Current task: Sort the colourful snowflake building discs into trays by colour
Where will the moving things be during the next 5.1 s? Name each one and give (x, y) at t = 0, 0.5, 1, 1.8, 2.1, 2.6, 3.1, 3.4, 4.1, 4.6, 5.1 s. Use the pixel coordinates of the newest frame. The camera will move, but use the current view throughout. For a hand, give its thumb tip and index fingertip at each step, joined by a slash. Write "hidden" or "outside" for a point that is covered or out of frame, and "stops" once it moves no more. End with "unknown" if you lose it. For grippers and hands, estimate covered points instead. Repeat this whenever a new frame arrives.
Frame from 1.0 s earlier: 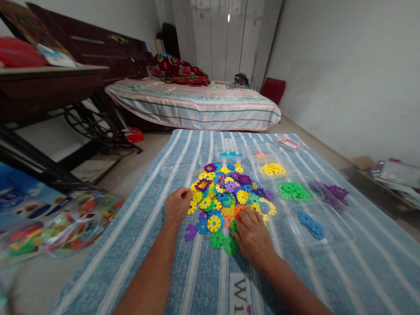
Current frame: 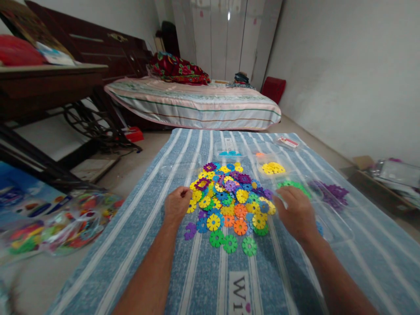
yellow snowflake disc: (259, 221) (256, 221) (254, 207) hidden hidden hidden hidden hidden hidden hidden hidden
green snowflake disc: hidden hidden (261, 228) (260, 227) (260, 227) (285, 189) hidden hidden hidden hidden hidden
right hand: (275, 197)/(274, 196) (256, 223)/(254, 226) (262, 202)/(260, 207) (263, 234)/(259, 228) (264, 234)/(258, 229) (280, 199)/(280, 190) (259, 233)/(261, 230) (260, 236)/(259, 231) (259, 229)/(259, 228) (258, 231)/(256, 229) (257, 232)/(255, 230)

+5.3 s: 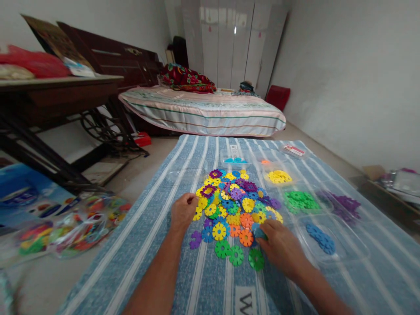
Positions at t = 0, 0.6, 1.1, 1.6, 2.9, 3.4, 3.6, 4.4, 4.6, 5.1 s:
yellow snowflake disc: hidden (278, 219) (278, 219) (278, 219) (278, 219) (278, 219) (273, 210) (283, 182) hidden hidden
right hand: (261, 237)/(260, 236) (252, 185)/(254, 188) (275, 249)/(272, 247) (271, 248)/(271, 248) (276, 250)/(270, 251) (286, 183)/(286, 175) (275, 209)/(271, 206) (278, 188)/(279, 188) (268, 202)/(270, 202) (263, 220)/(264, 216)

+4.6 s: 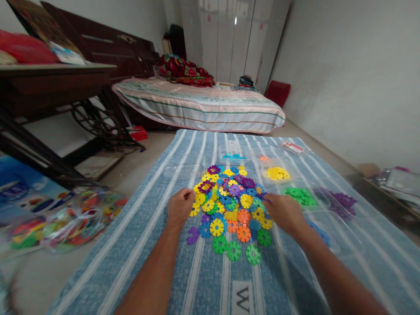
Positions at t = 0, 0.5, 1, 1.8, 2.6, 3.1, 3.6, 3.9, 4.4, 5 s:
right hand: (266, 199)/(267, 199) (261, 216)/(261, 212) (267, 205)/(268, 210) (266, 218)/(266, 219) (244, 241)/(243, 235) (244, 242)/(243, 233) (245, 244)/(243, 236) (246, 244)/(242, 234) (245, 228)/(244, 223) (267, 159)/(268, 156)

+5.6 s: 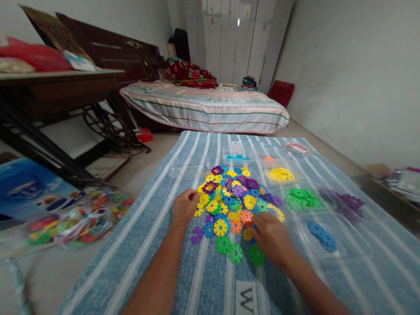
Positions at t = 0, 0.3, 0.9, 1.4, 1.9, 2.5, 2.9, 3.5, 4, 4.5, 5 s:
orange snowflake disc: (248, 223) (243, 219) (253, 197) hidden hidden hidden hidden hidden hidden hidden hidden
left hand: (197, 194)/(198, 196) (197, 194)/(198, 196) (196, 194)/(197, 196) (196, 194)/(198, 197) (201, 197)/(203, 200) (222, 206)/(224, 208) (219, 213)/(220, 212) (220, 211)/(220, 209) (229, 220)/(228, 210) (225, 211)/(226, 206) (226, 213)/(228, 208)
right hand: (251, 226)/(251, 227) (244, 222)/(246, 220) (254, 196)/(253, 198) (258, 189)/(258, 187) (259, 201)/(259, 194) (257, 207)/(254, 200) (257, 206)/(255, 201) (258, 208)/(254, 204) (257, 213)/(255, 208) (256, 212)/(254, 208) (243, 218)/(241, 208)

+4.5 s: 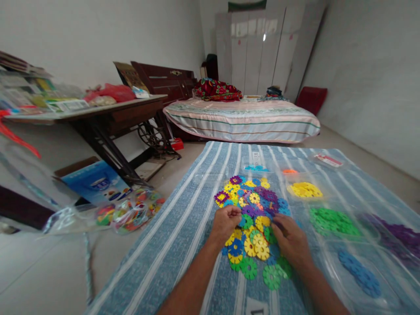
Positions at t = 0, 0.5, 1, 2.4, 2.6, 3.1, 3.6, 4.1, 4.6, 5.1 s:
green snowflake disc: hidden (249, 224) (253, 223) (257, 228) (271, 230) (271, 230) (271, 230) (271, 232) (317, 220) hidden
left hand: (240, 219)/(242, 214) (242, 222)/(243, 217) (245, 224)/(247, 220) (233, 212)/(235, 213) stops
right hand: (273, 225)/(271, 221) (259, 229)/(257, 218) (260, 226)/(256, 227) (259, 232)/(257, 223) (264, 229)/(259, 227) (282, 222)/(276, 222) (281, 230)/(278, 224) (273, 236)/(271, 228) (308, 214)/(306, 215) (283, 247)/(276, 245)

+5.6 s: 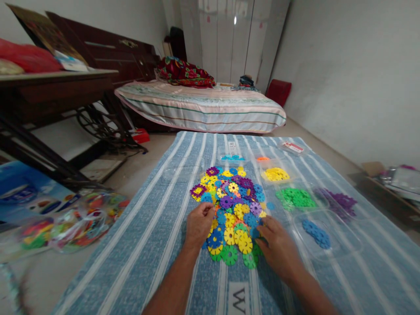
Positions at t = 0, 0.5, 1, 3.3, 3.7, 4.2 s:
small blue snowflake disc: (270, 206) (270, 206) (270, 206) hidden (251, 160) hidden
right hand: (260, 238)/(255, 232) (258, 225)/(253, 226) (254, 225)/(250, 219) (264, 204)/(264, 206) (256, 160)/(251, 157) (250, 205)/(248, 206)

